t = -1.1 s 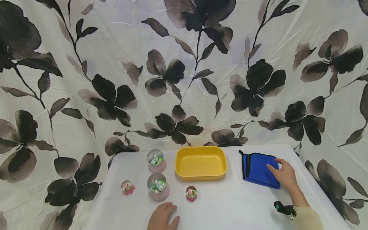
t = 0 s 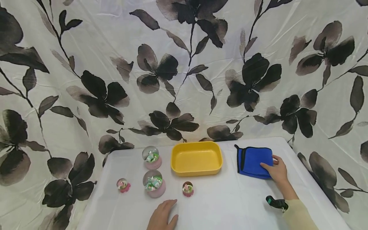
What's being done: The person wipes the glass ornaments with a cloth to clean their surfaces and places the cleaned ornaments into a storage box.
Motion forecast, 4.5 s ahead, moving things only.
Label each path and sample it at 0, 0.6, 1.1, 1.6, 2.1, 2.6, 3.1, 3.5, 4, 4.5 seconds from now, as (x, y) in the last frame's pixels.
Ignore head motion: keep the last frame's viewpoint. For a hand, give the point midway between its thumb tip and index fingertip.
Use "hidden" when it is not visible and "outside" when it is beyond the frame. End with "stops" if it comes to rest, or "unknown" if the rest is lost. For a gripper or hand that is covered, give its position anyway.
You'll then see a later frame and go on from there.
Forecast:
blue cloth with black trim: (255, 162) (254, 164) (253, 164) (253, 169) (249, 174) (243, 182) (238, 187) (236, 188) stops
left hand: (172, 208) (169, 213) (171, 209) (174, 202) (176, 197) (180, 195) (183, 194) (184, 192) (178, 191) (178, 195)
right hand: (261, 158) (257, 159) (257, 155) (256, 160) (251, 166) (245, 172) (239, 177) (238, 178) stops

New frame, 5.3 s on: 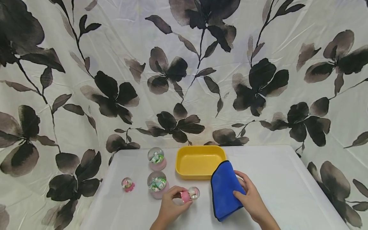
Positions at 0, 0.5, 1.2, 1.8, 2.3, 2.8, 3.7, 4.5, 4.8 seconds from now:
blue cloth with black trim: (227, 190) (220, 193) (214, 198) (211, 200) (214, 203) (212, 204) (215, 208) (212, 203) (211, 206)
small glass globe with pink base: (191, 194) (195, 193) (199, 196) (202, 198) (203, 198) (201, 200) (204, 202) (202, 198) (202, 200)
left hand: (184, 194) (188, 194) (193, 196) (196, 196) (198, 197) stops
right hand: (227, 180) (219, 182) (210, 187) (208, 191) (207, 191) (204, 194) (206, 191) (205, 191) (204, 194)

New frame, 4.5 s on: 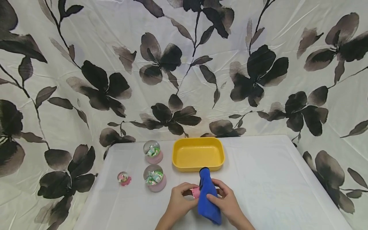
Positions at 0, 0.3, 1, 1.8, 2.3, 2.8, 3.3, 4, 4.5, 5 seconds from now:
small glass globe with pink base: (198, 192) (198, 194) (199, 193) (197, 196) (199, 195) (200, 190) (198, 193) (194, 193) (196, 192) (194, 199)
left hand: (196, 190) (195, 193) (195, 193) (196, 196) (194, 194) (196, 187) (196, 191) (190, 190) (193, 188) (191, 197)
right hand: (202, 185) (201, 187) (203, 184) (199, 190) (200, 186) (206, 181) (200, 186) (198, 184) (200, 182) (197, 191)

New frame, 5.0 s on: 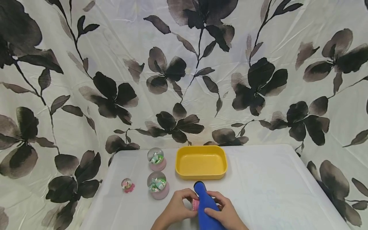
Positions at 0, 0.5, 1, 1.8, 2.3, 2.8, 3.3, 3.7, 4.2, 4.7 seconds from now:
blue cloth with black trim: (208, 208) (208, 203) (209, 204) (209, 205) (212, 205) stops
small glass globe with pink base: (197, 205) (198, 201) (200, 200) (198, 200) (200, 205) (199, 202) (194, 198) (196, 198) (198, 201) (202, 204)
left hand: (194, 204) (195, 199) (198, 198) (195, 198) (201, 200) (196, 198) (191, 192) (191, 196) (195, 199) (199, 202)
right hand: (200, 197) (203, 192) (202, 192) (203, 191) (206, 192) (209, 191) (209, 193) (208, 193) (206, 194) (205, 195)

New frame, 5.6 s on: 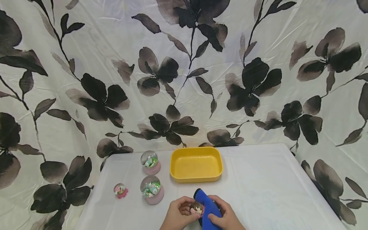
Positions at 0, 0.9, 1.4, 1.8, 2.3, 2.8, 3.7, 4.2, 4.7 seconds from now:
right hand: (201, 203) (200, 195) (195, 201) (195, 201) (198, 196) (199, 195) (198, 195) (198, 195) (194, 203)

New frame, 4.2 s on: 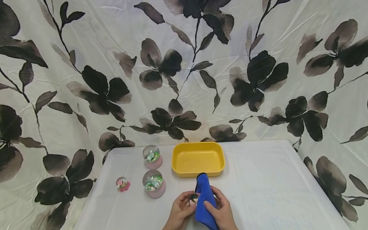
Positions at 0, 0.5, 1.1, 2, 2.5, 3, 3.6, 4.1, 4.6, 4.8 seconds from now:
blue cloth with black trim: (206, 203) (205, 209) (205, 207) (210, 210) (210, 208) (206, 206) (207, 205) (211, 203) (214, 205) (215, 205)
small glass globe with pink base: (195, 200) (194, 205) (196, 202) (200, 208) (200, 210) (195, 202) (196, 201) (191, 193) (185, 176) (184, 170)
left hand: (190, 196) (189, 197) (191, 195) (198, 205) (198, 208) (190, 200) (188, 197) (182, 186) (179, 172) (180, 166)
right hand: (200, 190) (196, 198) (197, 197) (202, 193) (203, 191) (199, 194) (204, 194) (209, 193) (212, 194) (213, 194)

